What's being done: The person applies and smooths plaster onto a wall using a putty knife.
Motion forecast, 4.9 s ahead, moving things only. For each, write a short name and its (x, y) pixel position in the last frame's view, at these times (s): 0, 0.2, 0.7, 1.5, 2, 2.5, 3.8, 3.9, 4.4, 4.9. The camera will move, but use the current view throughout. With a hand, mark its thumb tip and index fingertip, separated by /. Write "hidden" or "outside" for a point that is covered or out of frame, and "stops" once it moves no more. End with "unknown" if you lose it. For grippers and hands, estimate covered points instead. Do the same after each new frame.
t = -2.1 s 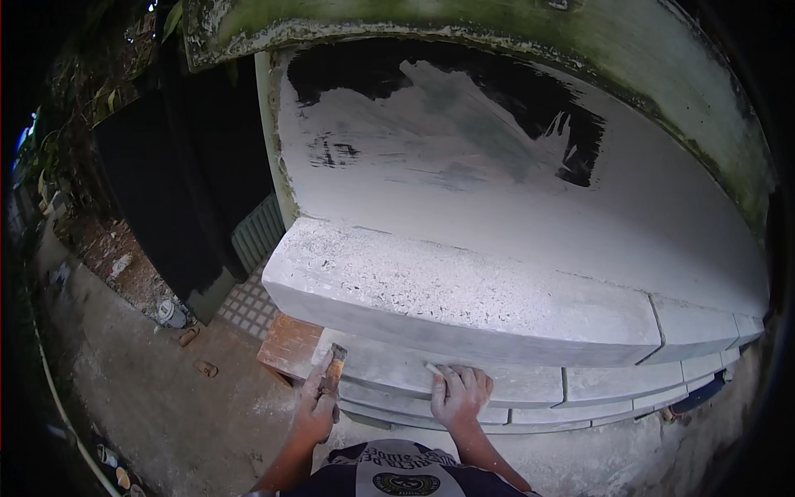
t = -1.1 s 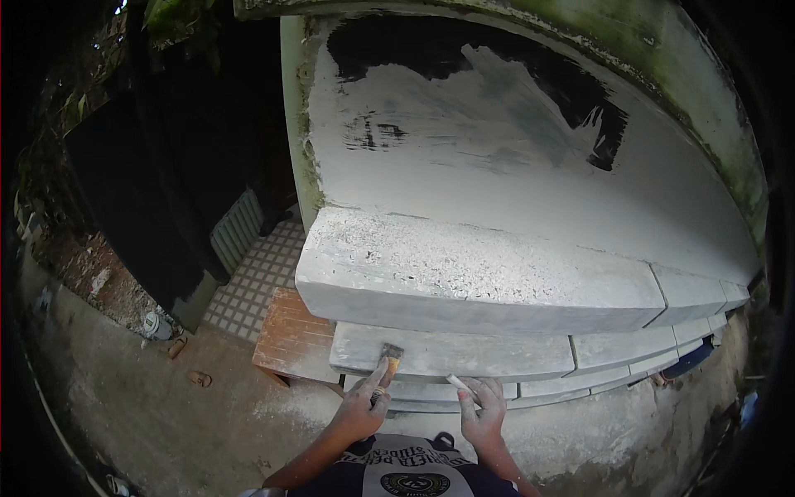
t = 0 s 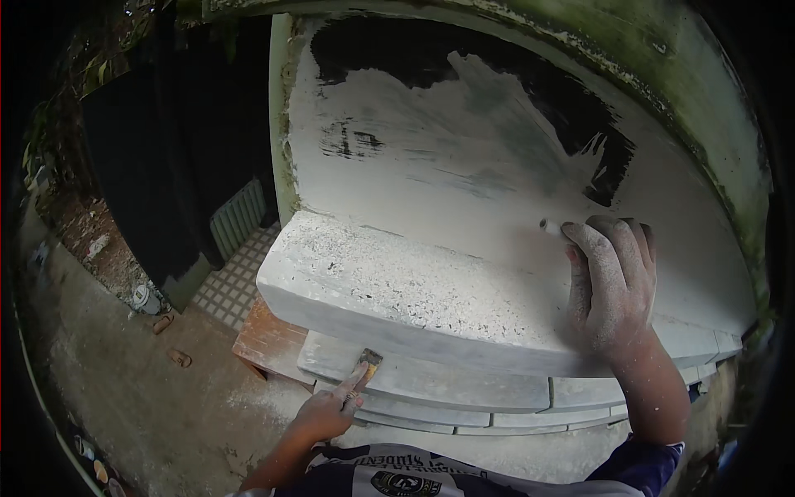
small rolled piece of sandpaper: (554, 229) (513, 149) (521, 152) (505, 202) (501, 164) (532, 158) (510, 132) (458, 155) (450, 179) (453, 193)
right hand: (580, 260)/(575, 238) (552, 162)/(540, 146) (566, 175)/(541, 147) (533, 214)/(528, 199) (526, 179)/(521, 166) (556, 178)/(552, 152) (556, 166)/(526, 140) (503, 177)/(482, 162) (488, 209)/(466, 183) (491, 207)/(479, 193)

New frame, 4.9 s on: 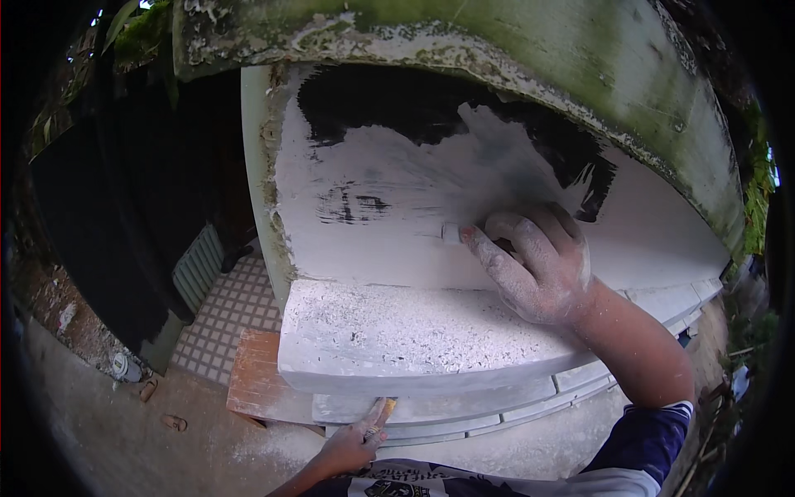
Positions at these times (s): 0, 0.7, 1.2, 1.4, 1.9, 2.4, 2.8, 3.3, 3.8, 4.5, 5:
small rolled piece of sandpaper: (455, 234) (530, 187) (516, 206) (511, 253) (523, 220) (499, 179) (476, 194) (403, 156) (354, 182) (420, 215) (464, 179)
right hand: (491, 240)/(483, 232) (551, 203)/(545, 185) (542, 227)/(532, 210) (540, 256)/(527, 241) (547, 230)/(545, 214) (520, 203)/(514, 183) (505, 210)/(493, 193) (457, 167)/(420, 153) (399, 194)/(375, 181) (461, 228)/(441, 208) (499, 207)/(478, 185)

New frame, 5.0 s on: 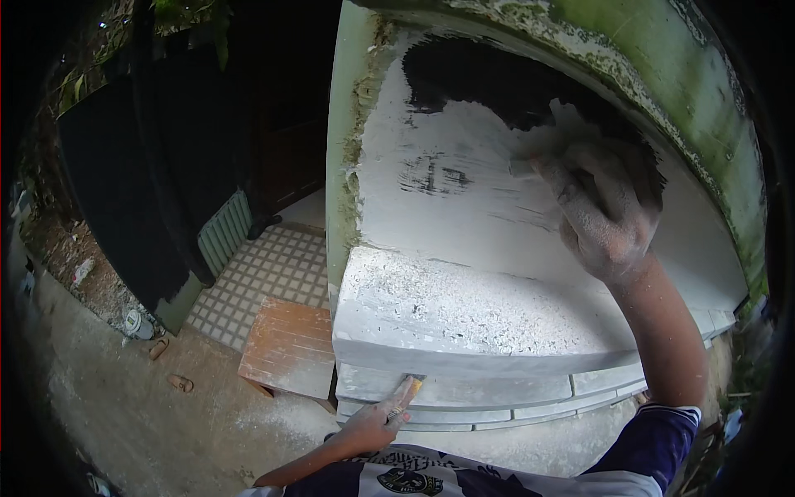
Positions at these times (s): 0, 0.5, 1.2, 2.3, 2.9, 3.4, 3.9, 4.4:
putty knife with wooden handle: (409, 391) (406, 391) (399, 389) (472, 385) (480, 398) (514, 409) (638, 341) (615, 240)
small rolled piece of sandpaper: (523, 168) (547, 154) (533, 263) (458, 429) (457, 447) (416, 434) (417, 378) (412, 386)
left hand: (408, 416)/(406, 379) (405, 418)/(398, 384) (397, 415)/(392, 377) (484, 423)/(480, 388) (489, 444)/(490, 408) (443, 420)/(437, 393) (415, 390)/(413, 369) (414, 389)/(413, 378)
right hand: (552, 198)/(537, 175) (570, 182)/(563, 164) (561, 264)/(547, 252) (467, 430)/(469, 421) (482, 430)/(468, 414) (512, 421)/(498, 405) (612, 372)/(627, 340) (606, 269)/(602, 229)

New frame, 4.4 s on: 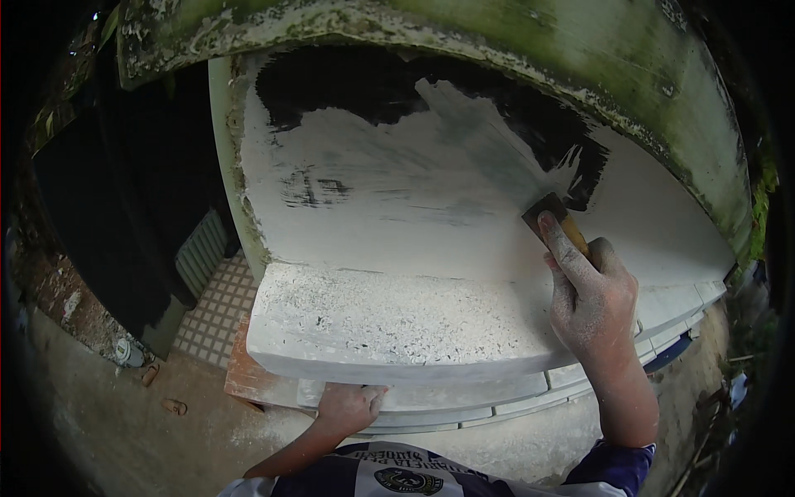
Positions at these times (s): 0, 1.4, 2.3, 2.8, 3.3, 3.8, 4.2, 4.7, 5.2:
putty knife with wooden handle: (565, 229) (565, 234) (540, 211) (557, 220) (535, 199) (551, 211) (554, 217) (529, 195) (547, 225)
right hand: (560, 261)/(547, 218) (556, 282)/(532, 223) (536, 267)/(507, 205) (548, 273)/(526, 209) (533, 264)/(499, 194) (541, 271)/(512, 202) (544, 276)/(518, 201) (530, 247)/(491, 184) (545, 265)/(518, 217)

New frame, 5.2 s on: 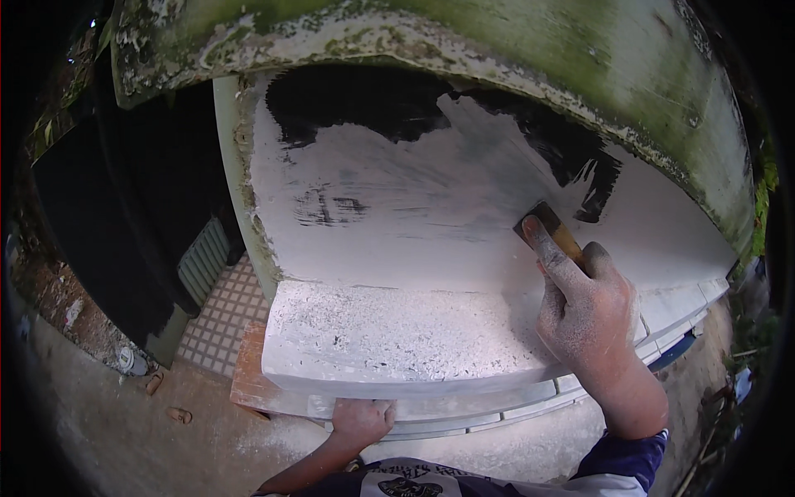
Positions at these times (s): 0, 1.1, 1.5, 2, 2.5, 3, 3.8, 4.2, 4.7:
putty knife with wooden handle: (558, 236) (552, 233) (566, 249) (556, 242) (557, 241) (541, 228) (565, 246) (537, 219) (526, 216)
right hand: (556, 275)/(530, 229) (551, 289)/(522, 225) (560, 288)/(539, 243) (556, 284)/(534, 240) (553, 296)/(528, 234) (543, 281)/(511, 221) (557, 284)/(536, 238) (544, 279)/(512, 216) (532, 270)/(494, 212)

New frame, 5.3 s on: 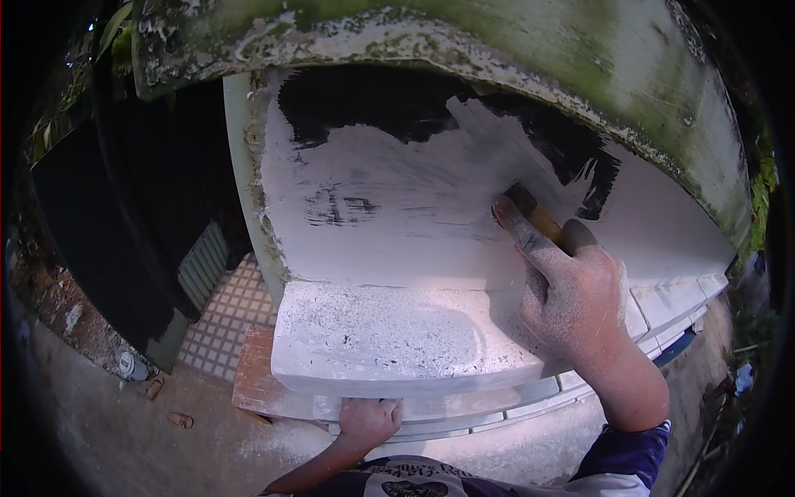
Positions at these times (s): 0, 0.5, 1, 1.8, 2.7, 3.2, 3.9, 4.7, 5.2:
putty knife with wooden handle: (538, 217) (556, 223) (548, 220) (531, 202) (547, 211) (514, 192) (498, 187) (506, 188) (550, 204)
right hand: (532, 278)/(510, 224) (562, 256)/(556, 204) (554, 258)/(523, 211) (534, 270)/(505, 218) (532, 269)/(521, 226) (528, 269)/(502, 211) (505, 276)/(478, 238) (508, 262)/(480, 207) (531, 262)/(520, 222)

